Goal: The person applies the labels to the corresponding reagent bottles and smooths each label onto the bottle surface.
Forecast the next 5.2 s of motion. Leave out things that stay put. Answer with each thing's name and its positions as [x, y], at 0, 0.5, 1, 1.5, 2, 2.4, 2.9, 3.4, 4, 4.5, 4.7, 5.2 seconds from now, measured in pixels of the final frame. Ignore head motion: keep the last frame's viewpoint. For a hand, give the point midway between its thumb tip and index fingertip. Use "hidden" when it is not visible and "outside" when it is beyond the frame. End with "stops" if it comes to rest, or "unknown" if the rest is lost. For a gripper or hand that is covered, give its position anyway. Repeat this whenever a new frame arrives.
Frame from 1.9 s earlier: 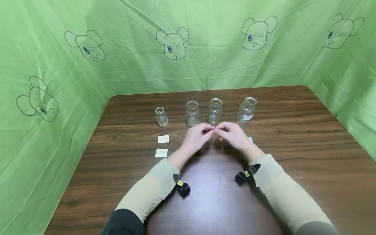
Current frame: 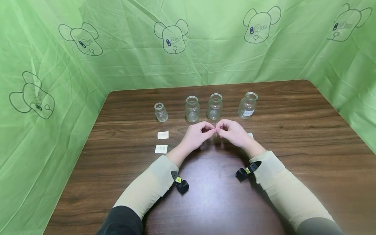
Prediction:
pale label backing paper: hidden [216, 127] [217, 127] [219, 129] [222, 129] [230, 129] [238, 133] [248, 135] [254, 136] stops
left hand: [214, 130] [208, 130] [206, 130] [205, 131] [205, 131] [203, 130] [202, 128] [203, 128] [203, 128] [203, 126] [203, 125] [206, 125]
right hand: [217, 131] [221, 130] [224, 129] [227, 130] [232, 129] [237, 130] [245, 134] [256, 135] [262, 135] [252, 129] [244, 129] [225, 127]

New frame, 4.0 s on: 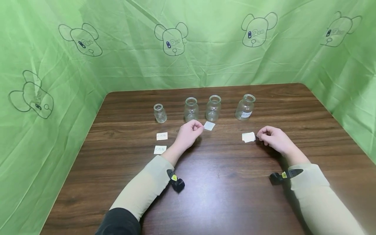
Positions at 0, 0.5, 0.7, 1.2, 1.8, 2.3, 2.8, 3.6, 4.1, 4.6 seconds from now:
white handwritten label: [209, 126] [209, 125] [209, 124] [212, 123] [216, 123] [218, 122] [216, 121] [216, 119] stops
left hand: [202, 128] [202, 127] [202, 126] [205, 126] [213, 127] [218, 128] [218, 127] [210, 121] stops
right hand: [259, 136] [250, 130] [242, 130] [223, 128] [219, 126] [220, 125] [219, 125] [221, 122] [219, 120] [219, 119]

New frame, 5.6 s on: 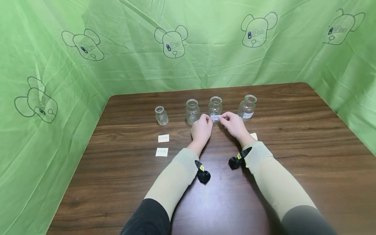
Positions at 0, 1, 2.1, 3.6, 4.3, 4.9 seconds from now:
left hand: [209, 119] [208, 116] [210, 109] stops
right hand: [220, 119] [222, 115] [220, 108] stops

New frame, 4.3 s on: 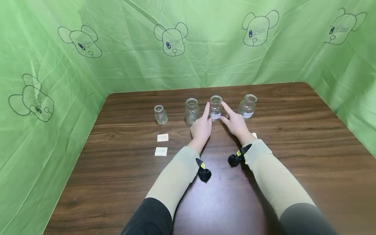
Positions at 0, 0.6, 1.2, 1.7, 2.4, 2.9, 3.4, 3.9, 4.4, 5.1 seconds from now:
left hand: [210, 110] [210, 109] [210, 113] [207, 116] [200, 123] [192, 126] [183, 126] [176, 125] [168, 127] [158, 130]
right hand: [220, 109] [221, 109] [222, 111] [221, 115] [217, 121] [215, 123] stops

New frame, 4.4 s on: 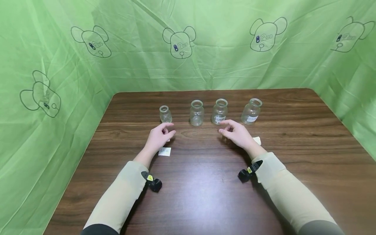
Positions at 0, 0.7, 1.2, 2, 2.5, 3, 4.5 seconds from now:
white handwritten label: [168, 140] [168, 140] [168, 140] [165, 137] [166, 132] [173, 131] [195, 131]
left hand: [173, 128] [163, 130] [162, 136] [163, 137] [163, 133] [170, 131] [192, 131]
right hand: [220, 127] [220, 127] [220, 128] [221, 129] [219, 128] [219, 128] [211, 130]

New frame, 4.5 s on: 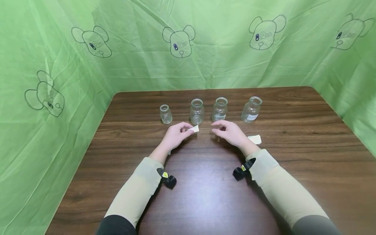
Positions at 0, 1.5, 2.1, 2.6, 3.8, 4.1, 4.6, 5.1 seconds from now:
white handwritten label: [194, 129] [206, 128] [209, 127] [211, 128] [210, 130] stops
left hand: [192, 130] [205, 130] [209, 131] [210, 131] [209, 132] [210, 132] [208, 133] [204, 133]

